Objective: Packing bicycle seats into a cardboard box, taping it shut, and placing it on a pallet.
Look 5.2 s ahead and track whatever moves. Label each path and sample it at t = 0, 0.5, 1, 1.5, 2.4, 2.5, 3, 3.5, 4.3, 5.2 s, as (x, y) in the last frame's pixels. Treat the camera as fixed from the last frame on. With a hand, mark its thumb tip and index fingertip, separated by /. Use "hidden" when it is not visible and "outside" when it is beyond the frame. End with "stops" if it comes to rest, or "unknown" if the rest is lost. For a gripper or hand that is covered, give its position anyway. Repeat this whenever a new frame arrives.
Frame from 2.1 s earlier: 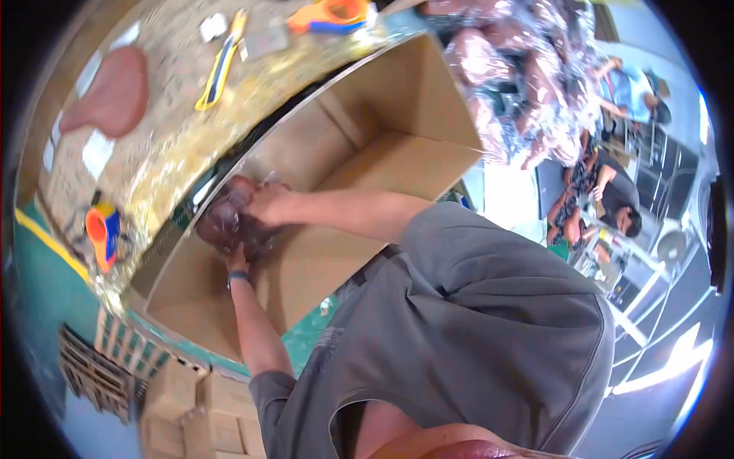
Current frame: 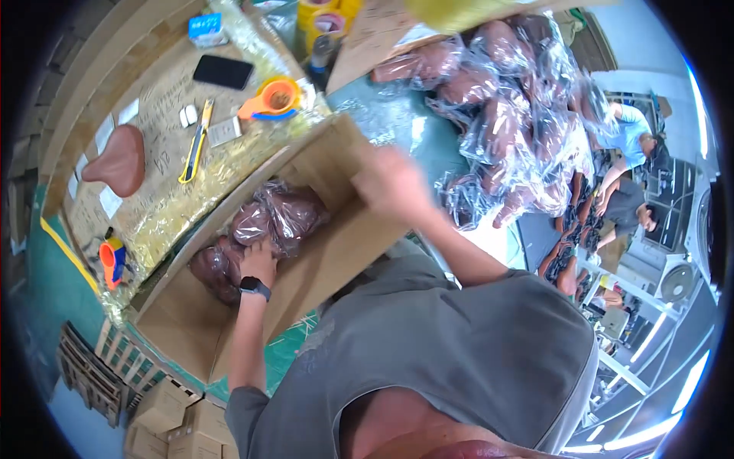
bagged brown bicycle seat: (501, 129) (492, 117) (531, 125) (358, 220) (315, 171) (303, 181) hidden hidden hidden hidden
bagged brown bicycle seat: (505, 176) (505, 176) (505, 176) (490, 162) (458, 152) (445, 144) (453, 148) stops
white foam sheet: hidden hidden hidden hidden hidden hidden (415, 423) (389, 429) (398, 419) (420, 401)
left hand: (273, 259)/(270, 240) (501, 171)/(525, 160) (490, 180)/(487, 160) (367, 273)/(344, 256) (310, 188)/(316, 191) (305, 197)/(304, 192) (381, 279)/(388, 263) (392, 370)/(403, 369) (367, 361)/(377, 359) (375, 343)/(387, 340)
right hand: (367, 180)/(369, 152) (500, 150)/(506, 112) (499, 163)/(512, 140) (491, 175)/(506, 156) (457, 172)/(479, 152) (448, 168)/(468, 157) (393, 378)/(396, 376) (366, 418)/(368, 416) (371, 419)/(374, 418) (397, 420)/(393, 420)

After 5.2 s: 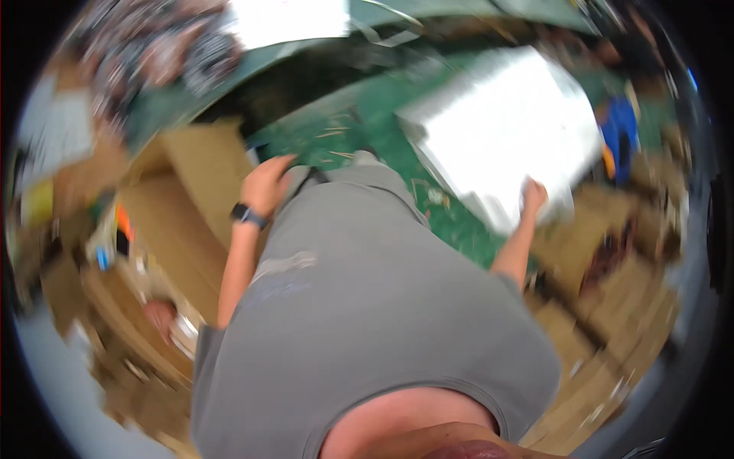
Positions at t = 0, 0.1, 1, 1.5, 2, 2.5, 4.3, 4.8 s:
bagged brown bicycle seat: (164, 57) (164, 57) (164, 57) (164, 57) (171, 40) (228, 228) (256, 248) (256, 248)
bagged brown bicycle seat: (212, 60) (212, 60) (205, 65) (200, 54) (164, 171) (285, 268) (260, 267) (260, 267)
white foam sheet: (528, 132) (510, 135) (244, 221) (189, 170) stops
bagged brown bicycle seat: hidden hidden hidden hidden hidden hidden (173, 182) (263, 216)
left hand: (287, 174)/(292, 157) (312, 163)/(308, 140) (244, 316)/(236, 327) (156, 88)/(126, 71) (166, 182)/(159, 195) (269, 278)/(268, 274) (185, 195)/(174, 206) (246, 224)/(246, 217)
right hand: (527, 179)/(527, 182) (514, 142)/(508, 138) (176, 64)/(184, 39) (172, 48)/(166, 54) (187, 35)/(168, 24) (218, 226)/(223, 225) outside (210, 201)/(201, 186)

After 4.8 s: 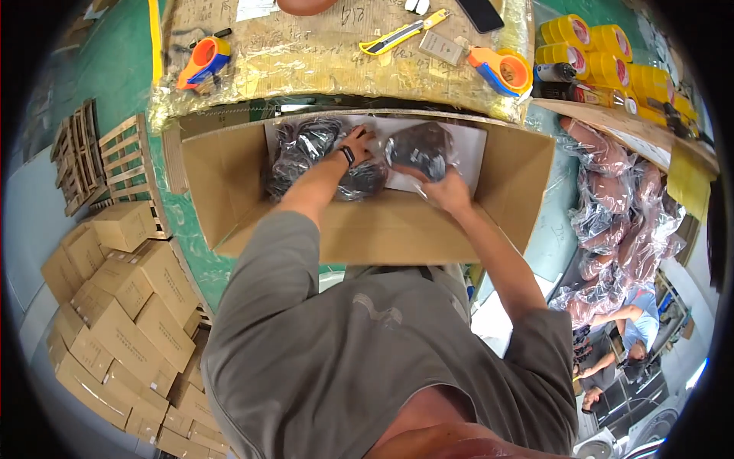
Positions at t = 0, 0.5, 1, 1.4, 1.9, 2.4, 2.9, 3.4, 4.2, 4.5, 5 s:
bagged brown bicycle seat: (361, 174) (379, 170) (389, 169) stops
bagged brown bicycle seat: (419, 151) (398, 140) stops
bagged brown bicycle seat: (606, 189) (606, 189) (596, 201) (557, 231) (561, 249) (413, 147) (436, 166) (430, 178) stops
bagged brown bicycle seat: hidden hidden (641, 255) (636, 261) (614, 269) (460, 171) stops
bagged brown bicycle seat: hidden hidden hidden hidden hidden (500, 262) hidden hidden (487, 190) (444, 216) (368, 325)
left hand: (363, 156)/(371, 154) (365, 193)/(366, 162) (571, 241)/(599, 228) (553, 239)/(582, 237) (554, 289)/(556, 268) (424, 166)/(434, 159) (452, 175)/(457, 158) (441, 286)/(449, 274) (379, 275)/(378, 261) (382, 280)/(374, 269) (360, 332)/(371, 322)
right hand: (423, 185)/(446, 166) (567, 196)/(576, 192) (609, 229)/(615, 240) (616, 281)/(625, 281) (590, 286)/(601, 290) (522, 258)/(537, 256) (497, 235)/(503, 230) (498, 230)/(503, 229) (478, 186)/(489, 183) (435, 230)/(432, 230) (530, 261)/(531, 259)

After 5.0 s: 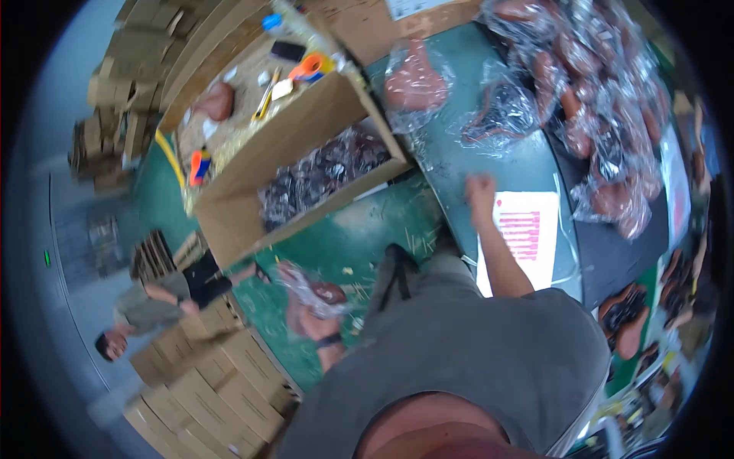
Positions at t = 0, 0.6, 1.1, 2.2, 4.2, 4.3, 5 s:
bagged brown bicycle seat: (415, 83) (415, 83) (415, 83) (415, 83) (423, 121) (413, 117) (304, 169)
bagged brown bicycle seat: (312, 293) (199, 217) (250, 195) (262, 196) (256, 200) stops
bagged brown bicycle seat: (505, 111) (517, 91) (290, 172) (305, 202) (280, 202) stops
bagged brown bicycle seat: hidden hidden hidden hidden (518, 85) (493, 119) (330, 173)
left hand: (307, 301)/(312, 288) (180, 242)/(183, 236) (244, 214)/(247, 211) (277, 208)/(271, 207) (427, 138)/(415, 130) (401, 143)/(396, 132) (319, 181)/(305, 187)
right hand: (468, 176)/(476, 176) (499, 119)/(505, 117) (297, 153)/(290, 148) (289, 192)/(301, 166) (506, 109)/(508, 114) (492, 143)/(514, 143) (337, 145)/(337, 147)

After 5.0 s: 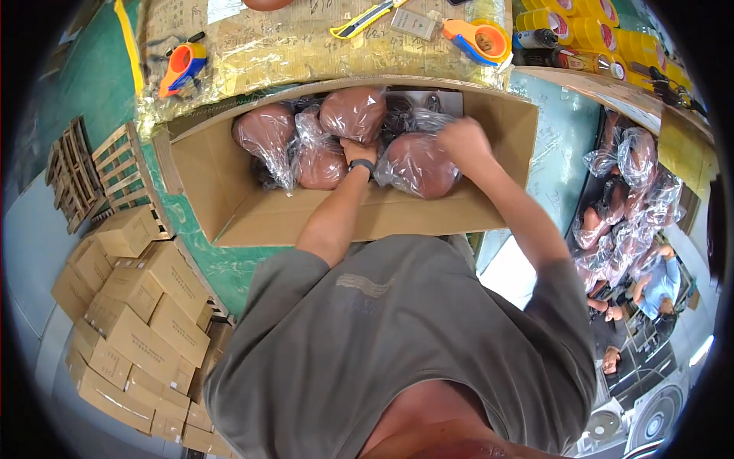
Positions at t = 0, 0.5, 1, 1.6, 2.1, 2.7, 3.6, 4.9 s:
bagged brown bicycle seat: (419, 164) (399, 139) (399, 139) (399, 139) (399, 139) (399, 139) hidden hidden
bagged brown bicycle seat: (587, 225) (587, 225) (581, 214) (530, 195) (555, 251) (458, 121) (476, 137) hidden
bagged brown bicycle seat: hidden hidden (593, 288) (593, 288) (591, 277) (529, 197) stops
white foam sheet: hidden hidden hidden hidden hidden hidden (373, 380) (328, 388)
left hand: (372, 141)/(346, 137) (372, 139)/(341, 123) (563, 196)/(577, 163) (513, 215)/(534, 174) (536, 283)/(538, 254) (460, 160)/(459, 154) (444, 159)/(451, 140) (371, 332)/(380, 336)
right hand: (453, 148)/(451, 149) (452, 161)/(455, 143) (587, 218)/(567, 232) (608, 266)/(617, 273) (599, 257)/(601, 257) (506, 216)/(530, 216) (401, 302)/(406, 302) (329, 371)/(330, 370)

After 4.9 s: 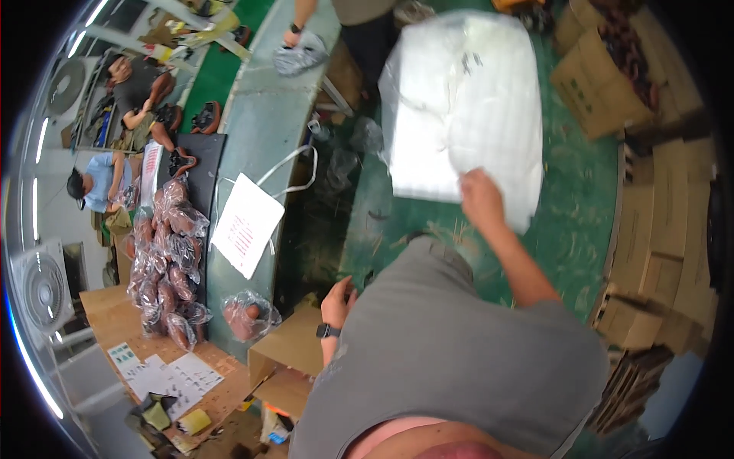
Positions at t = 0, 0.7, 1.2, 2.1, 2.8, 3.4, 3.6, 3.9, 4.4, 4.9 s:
bagged brown bicycle seat: (249, 314) (247, 322) (246, 327) (296, 405) (421, 381) (413, 371) (403, 404) stops
white foam sheet: (493, 120) (264, 352) (354, 368) (307, 379) stops
bagged brown bicycle seat: hidden hidden (180, 309) (203, 286) (303, 395) (367, 387) (376, 398) stops
bagged brown bicycle seat: hidden hidden hidden (177, 241) (177, 241) (177, 241) (177, 241) (180, 228) (215, 299) (240, 325)
left hand: (355, 291)/(348, 276) (344, 416)/(337, 413) (401, 410)/(409, 416) (251, 381)/(260, 379) (407, 417)/(403, 417) (409, 391)/(411, 396) (351, 400)/(350, 416) (261, 363)/(251, 374) (236, 296)/(220, 295) (259, 319)/(255, 333)
right hand: (464, 188)/(463, 184) (297, 391)/(282, 400) (245, 335)/(219, 331) (210, 284)/(204, 277) (294, 393)/(286, 393) (354, 384)/(357, 386) (234, 345)/(241, 346) (186, 222)/(193, 202) (188, 238)/(181, 232) (187, 232)/(175, 234)

